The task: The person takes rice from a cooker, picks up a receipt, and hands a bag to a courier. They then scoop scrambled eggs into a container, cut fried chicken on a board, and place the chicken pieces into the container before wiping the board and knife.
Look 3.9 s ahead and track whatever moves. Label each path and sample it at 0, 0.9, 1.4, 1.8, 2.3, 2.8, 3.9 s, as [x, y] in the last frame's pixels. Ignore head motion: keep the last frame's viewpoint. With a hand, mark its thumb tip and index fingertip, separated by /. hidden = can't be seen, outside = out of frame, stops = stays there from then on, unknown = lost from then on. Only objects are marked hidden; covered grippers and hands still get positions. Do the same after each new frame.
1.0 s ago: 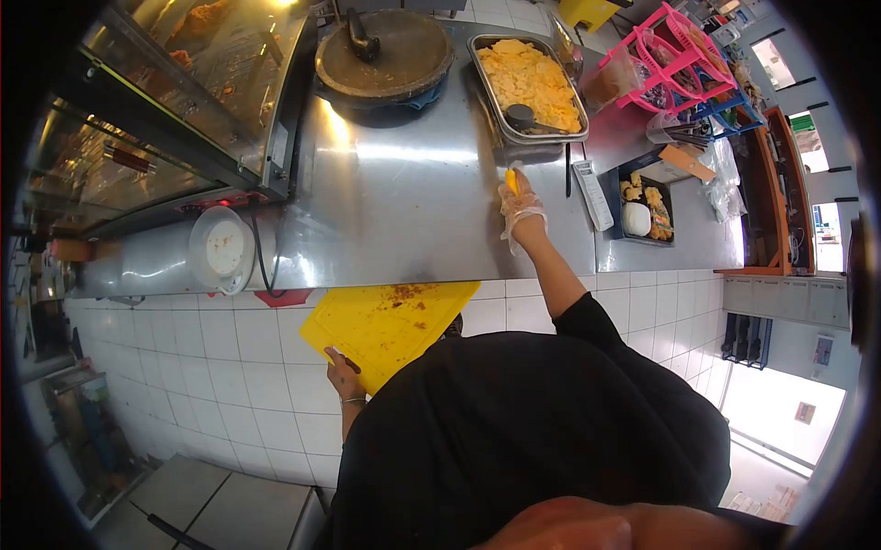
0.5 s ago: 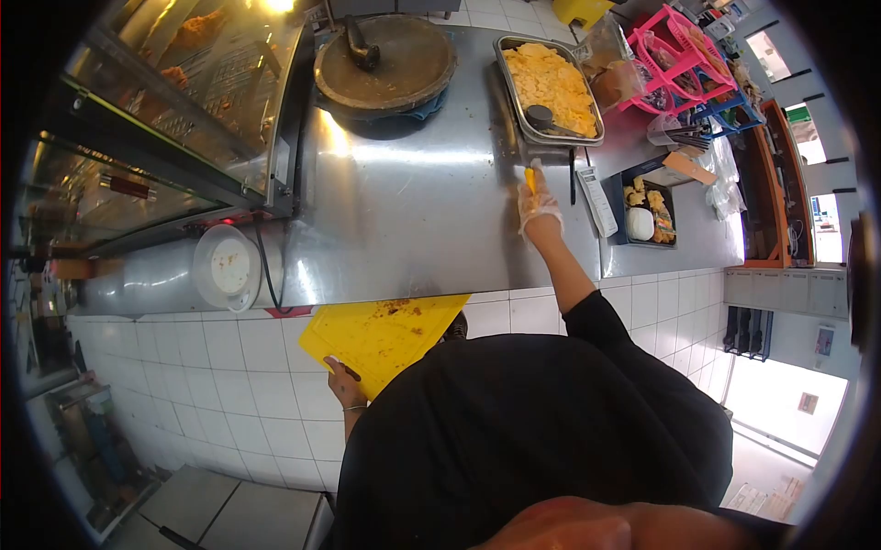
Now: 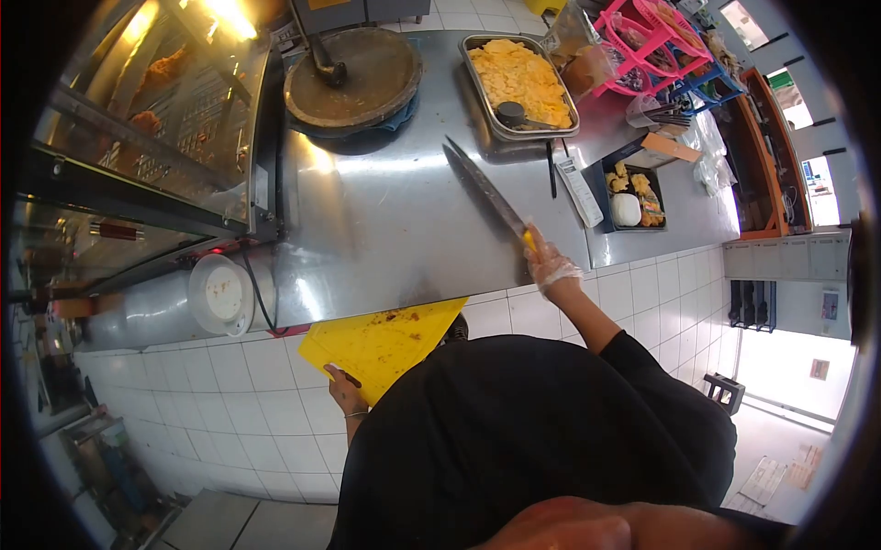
yellow cutting board: [379, 344] [381, 341] [372, 346] [371, 346] [377, 346] [381, 348] [357, 357]
large knife with yellow handle: [494, 199] [494, 164] [454, 109] [462, 175] [495, 151] [421, 275] [308, 160]
left hand: [324, 364]/[348, 374] [326, 361]/[352, 370] [319, 371]/[348, 380] [317, 375]/[348, 382] [322, 379]/[352, 386] [326, 377]/[350, 378] [313, 397]/[339, 403]
right hand: [531, 253]/[534, 222] [519, 214]/[523, 182] [483, 147]/[483, 124] [513, 219]/[503, 188] [533, 203]/[530, 175] [491, 295]/[469, 271] [362, 162]/[334, 150]

